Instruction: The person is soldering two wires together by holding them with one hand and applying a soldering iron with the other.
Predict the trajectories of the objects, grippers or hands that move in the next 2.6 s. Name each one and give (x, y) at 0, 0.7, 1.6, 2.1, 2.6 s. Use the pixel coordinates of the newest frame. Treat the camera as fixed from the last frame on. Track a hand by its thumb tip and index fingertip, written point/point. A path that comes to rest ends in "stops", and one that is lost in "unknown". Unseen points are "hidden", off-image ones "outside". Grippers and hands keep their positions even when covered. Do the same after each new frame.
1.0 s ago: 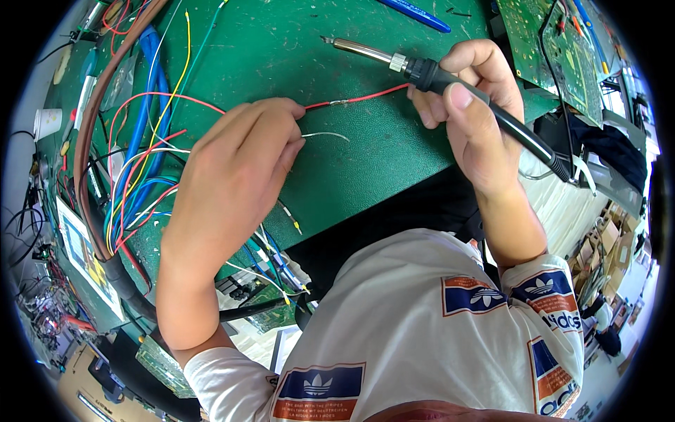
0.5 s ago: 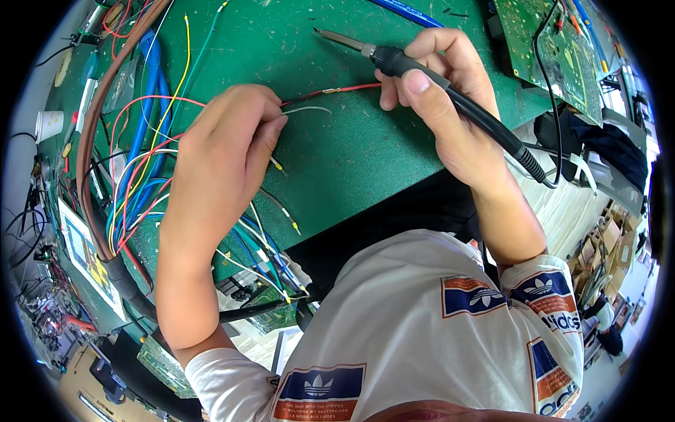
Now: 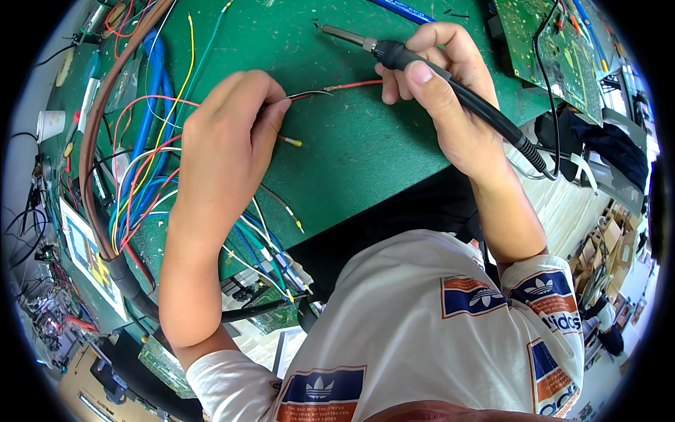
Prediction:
black soldering iron: (435, 76) (443, 162) (412, 171) (415, 171) (411, 176)
red spliced wire: (343, 87) (358, 87) (345, 89) stops
right hand: (411, 67)/(404, 50) (422, 163)/(446, 142) (380, 166)/(405, 150) stops

